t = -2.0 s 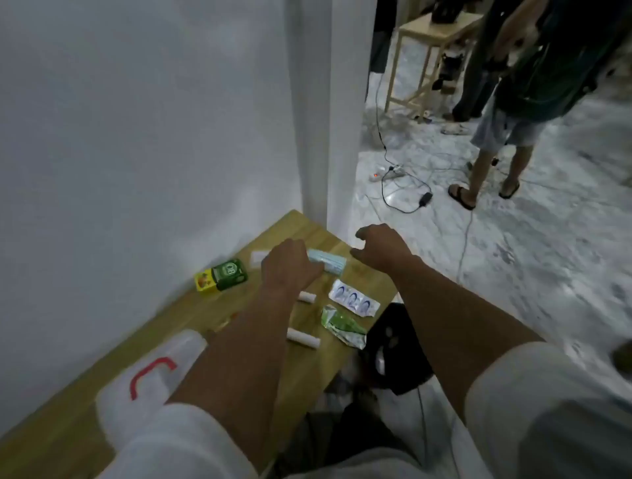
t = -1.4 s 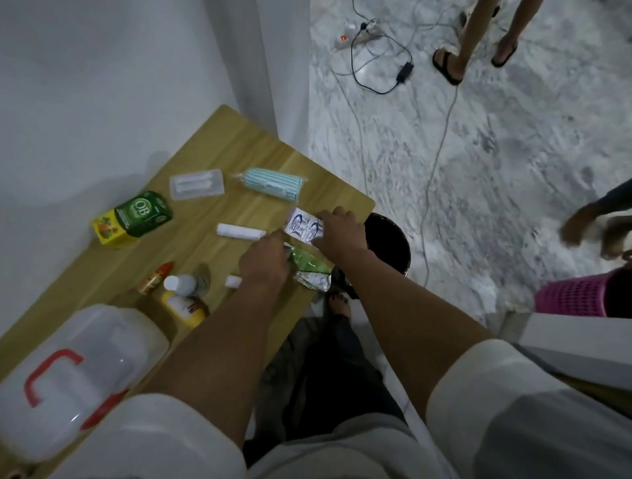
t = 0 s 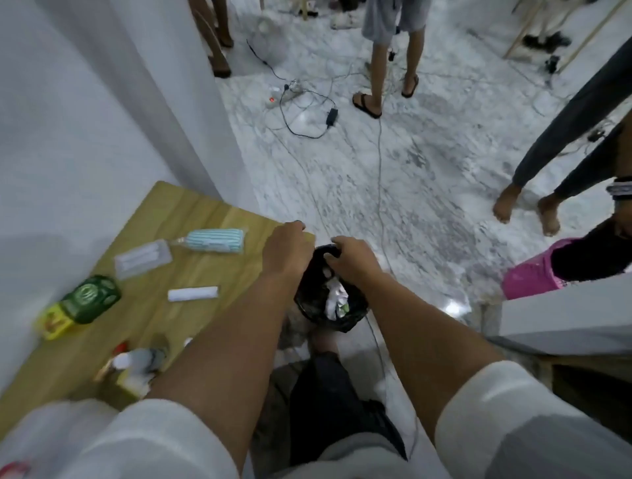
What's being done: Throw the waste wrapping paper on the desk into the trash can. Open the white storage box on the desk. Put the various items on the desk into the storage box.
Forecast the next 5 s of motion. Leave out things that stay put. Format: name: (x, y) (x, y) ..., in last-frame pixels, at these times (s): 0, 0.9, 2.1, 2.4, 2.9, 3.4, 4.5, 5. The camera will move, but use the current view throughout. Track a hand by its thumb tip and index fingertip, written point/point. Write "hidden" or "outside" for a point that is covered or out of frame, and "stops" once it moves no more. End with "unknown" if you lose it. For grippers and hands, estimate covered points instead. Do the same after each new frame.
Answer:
white storage box with red handle: (49, 437) outside outside outside outside outside (74, 471) (74, 471)
left hand: (305, 242)/(301, 227) outside outside outside outside outside outside outside
right hand: (327, 256)/(333, 243) outside outside outside outside outside (98, 312)/(73, 298) (107, 319)/(84, 300)

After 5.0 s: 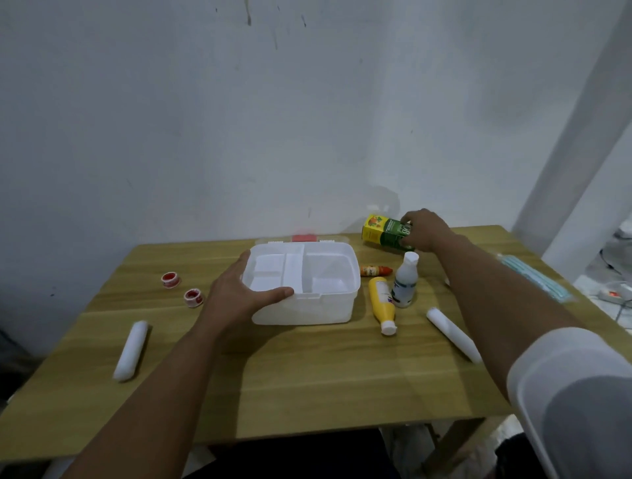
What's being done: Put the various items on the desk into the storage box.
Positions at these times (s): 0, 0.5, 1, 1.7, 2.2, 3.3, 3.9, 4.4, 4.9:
green and yellow carton: (387, 233) (345, 258) (316, 285) stops
clear plastic case: (449, 252) (449, 252) (449, 252) (449, 252) (437, 244) (330, 267) (310, 275) stops
pack of blue face masks: (535, 278) (535, 278) (535, 278) (535, 278) (535, 278) (535, 278) (535, 278) (523, 274) (511, 270)
left hand: (289, 288)/(263, 249) (290, 296)/(262, 261) (283, 305)/(256, 259) stops
right hand: (404, 245)/(404, 226) (366, 255)/(352, 234) (322, 290)/(317, 272) (310, 275)/(308, 266) (446, 255)/(449, 237) (357, 269)/(340, 248) (306, 285)/(300, 268) (434, 217)/(426, 212) (527, 301)/(538, 278)

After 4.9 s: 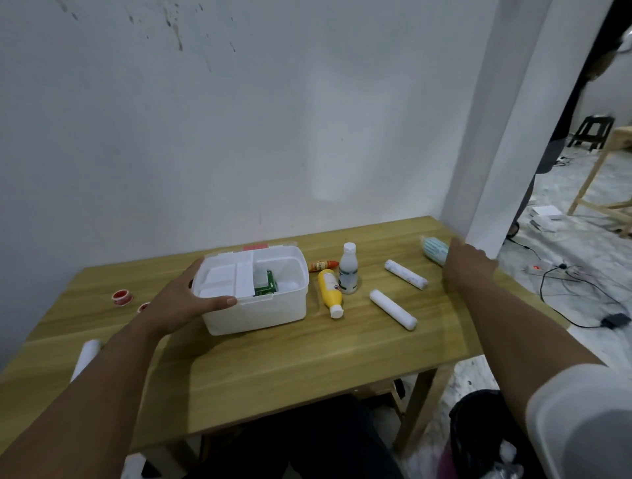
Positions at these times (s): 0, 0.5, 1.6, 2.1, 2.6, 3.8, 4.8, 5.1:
pack of blue face masks: (436, 251) (291, 238) hidden hidden hidden hidden hidden hidden
white bottle: (348, 269) (348, 269) (340, 271) (305, 229) (278, 271) (269, 265) stops
yellow bottle with white cap: (330, 291) (330, 291) (330, 291) (330, 291) (330, 291) (316, 234) (282, 276) (282, 276)
right hand: (450, 275)/(457, 255) (310, 247)/(304, 219) (330, 245)/(338, 233) (314, 210)/(315, 201) (283, 262)/(276, 250) (327, 215)/(322, 208) (321, 237)/(309, 235) (336, 279)/(327, 274)

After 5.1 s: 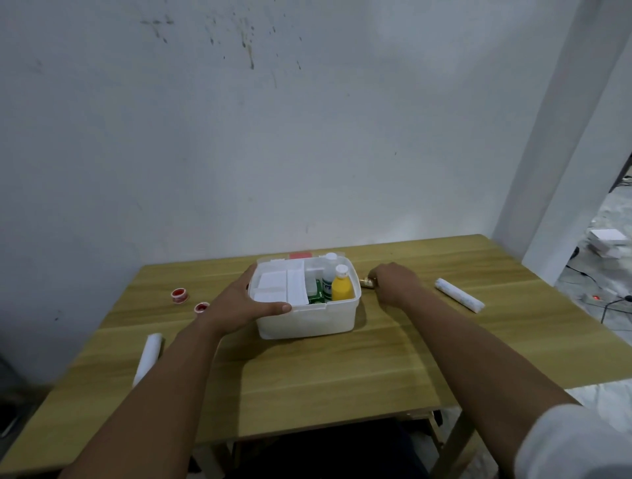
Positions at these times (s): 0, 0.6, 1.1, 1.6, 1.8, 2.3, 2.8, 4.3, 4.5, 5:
small bottle with red cap: (367, 283) (331, 253) (327, 289) (325, 287) (328, 297) stops
pair of white gauze rolls: (459, 295) (459, 295) (459, 295) (459, 295) (459, 295) (457, 309) (455, 323) (341, 280) (342, 284) (345, 290)
left hand: (289, 307)/(275, 263) (288, 307)/(275, 264) (291, 305)/(277, 263) (289, 306)/(274, 265) (289, 306)/(273, 264) (291, 307)/(276, 264) (292, 306)/(276, 264) (292, 308)/(277, 269) (294, 308)/(277, 268) (282, 293)/(246, 256)
right hand: (383, 294)/(374, 288) (334, 254)/(330, 244) (331, 262)/(326, 267) (329, 268)/(322, 274) (330, 279)/(324, 283) (330, 261)/(319, 261) (418, 319)/(441, 293) (331, 289)/(343, 273) (332, 290)/(334, 275) (327, 295)/(341, 249)

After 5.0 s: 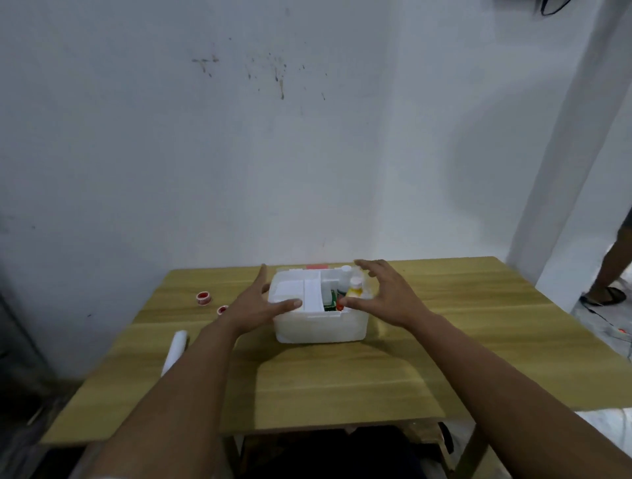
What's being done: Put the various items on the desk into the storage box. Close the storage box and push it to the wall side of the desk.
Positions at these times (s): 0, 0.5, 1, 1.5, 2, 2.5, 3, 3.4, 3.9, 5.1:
pair of red tape rolls: (212, 304) (224, 309) (220, 299) (223, 305) (293, 274) (298, 298) (289, 302) stops
white gauze roll: (175, 352) (175, 352) (175, 352) (175, 352) (175, 352) (175, 352) (176, 361) (177, 368) (302, 288) (315, 289)
left hand: (300, 299)/(268, 264) (231, 310)/(227, 308) (226, 305)/(221, 303) (226, 307)/(226, 302) (302, 280)/(300, 270) (296, 297)/(294, 295) (232, 291)/(231, 287) (185, 347)/(174, 336) (305, 271)/(299, 267) (275, 257)/(277, 279)
right hand: (341, 303)/(356, 262) (342, 316)/(357, 266) (342, 317)/(357, 266) (342, 317)/(358, 266) (344, 314)/(355, 266) (344, 313)/(352, 267) (344, 314)/(351, 268) (343, 314)/(353, 268) (343, 315)/(356, 267) (359, 258)/(356, 276)

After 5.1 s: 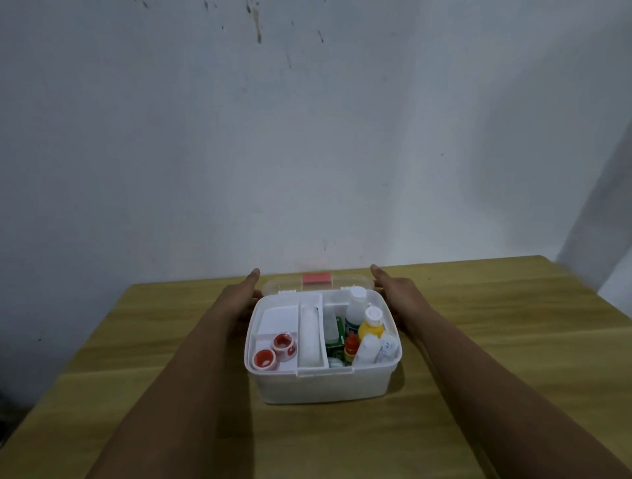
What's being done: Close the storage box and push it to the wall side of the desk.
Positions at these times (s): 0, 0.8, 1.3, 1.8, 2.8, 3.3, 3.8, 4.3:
white storage box with red handle: (322, 346) (322, 350) (322, 372) (329, 380) (341, 353) (344, 295) (341, 272) (344, 275)
left hand: (260, 270)/(265, 299) (252, 210)/(261, 234) (256, 289)/(258, 308) (286, 353)/(263, 319) (330, 385)/(280, 299) (329, 320)/(297, 259) (327, 295)/(295, 243) (331, 299)/(293, 225)
right hand: (374, 270)/(370, 293) (375, 204)/(369, 218) (373, 305)/(373, 286) (358, 355)/(384, 311) (356, 382)/(389, 297) (358, 316)/(383, 257) (356, 291)/(374, 240) (356, 287)/(397, 209)

